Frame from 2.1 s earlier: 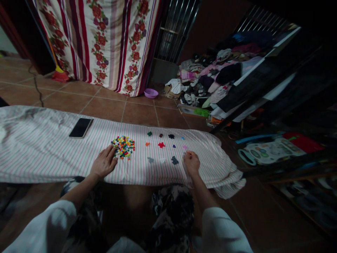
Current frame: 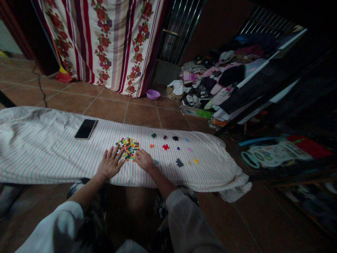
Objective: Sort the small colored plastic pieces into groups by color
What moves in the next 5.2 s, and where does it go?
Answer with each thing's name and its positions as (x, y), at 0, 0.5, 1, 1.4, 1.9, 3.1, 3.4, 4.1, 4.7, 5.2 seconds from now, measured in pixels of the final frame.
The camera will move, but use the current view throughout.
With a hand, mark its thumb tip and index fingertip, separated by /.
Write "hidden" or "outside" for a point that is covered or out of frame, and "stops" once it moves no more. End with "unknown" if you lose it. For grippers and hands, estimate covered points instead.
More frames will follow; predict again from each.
small yellow plastic piece: (135, 156) (145, 152) (176, 154) (196, 163) (198, 164) (195, 160) stops
right hand: (136, 157)/(135, 157) (145, 155)/(144, 155) (177, 155)/(175, 155) (200, 166)/(197, 165) (203, 166)/(200, 166) (197, 160)/(195, 159) (180, 150)/(177, 148) (131, 161)/(127, 158) (124, 159)/(122, 159) (126, 159)/(124, 158)

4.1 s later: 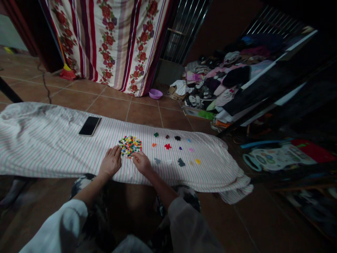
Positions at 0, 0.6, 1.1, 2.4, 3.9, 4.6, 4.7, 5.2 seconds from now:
small tan plastic piece: hidden (127, 156) (129, 154) (181, 159) (191, 163) stops
right hand: (134, 159)/(130, 156) (127, 157)/(124, 157) (128, 157)/(126, 155) (183, 158)/(182, 158) (191, 166)/(189, 162) (191, 165)/(188, 162) (191, 165)/(188, 162) (192, 164)/(192, 162)

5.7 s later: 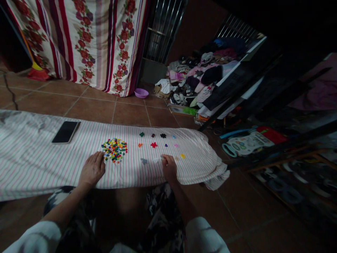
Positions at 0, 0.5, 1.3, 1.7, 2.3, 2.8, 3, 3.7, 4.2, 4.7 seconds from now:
left hand: (103, 162)/(104, 154) (103, 161)/(103, 153) (103, 161)/(103, 153) (100, 159)/(97, 151) stops
right hand: (165, 159)/(161, 157) (137, 161)/(132, 159) (124, 159)/(120, 157) (124, 159)/(121, 158) (125, 159)/(123, 158) (125, 159)/(123, 157) (125, 160)/(122, 157) (127, 159)/(125, 155) (129, 157)/(126, 155) (125, 161)/(122, 158)

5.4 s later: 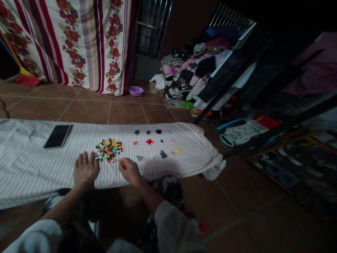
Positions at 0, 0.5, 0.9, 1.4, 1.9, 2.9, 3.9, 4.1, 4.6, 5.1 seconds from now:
small lime-green plastic piece: (120, 162) (125, 163) (128, 162) (128, 163) (128, 162) stops
right hand: (120, 165)/(118, 162) (127, 165)/(124, 164) (129, 164)/(126, 161) (129, 164)/(126, 162) (129, 163)/(126, 161) stops

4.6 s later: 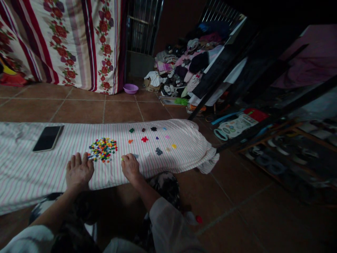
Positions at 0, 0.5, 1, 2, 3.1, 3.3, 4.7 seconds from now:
small lime-green plastic piece: (123, 159) (123, 159) (122, 159) (124, 141) (120, 130) stops
right hand: (123, 161)/(121, 159) (123, 160)/(122, 158) (123, 161)/(121, 159) (125, 143)/(123, 142) (122, 131)/(120, 132) (122, 131)/(120, 131) (101, 145)/(99, 147)

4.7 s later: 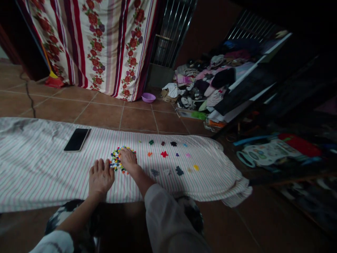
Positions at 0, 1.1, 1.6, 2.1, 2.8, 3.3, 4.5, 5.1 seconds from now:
small lime-green plastic piece: (120, 153) (138, 139) (139, 141) stops
right hand: (122, 154)/(119, 156) (139, 140)/(137, 139) (140, 142)/(138, 142) (139, 142)/(136, 142) (139, 144)/(136, 142) (139, 143)/(136, 141) (115, 174)/(109, 168) unknown

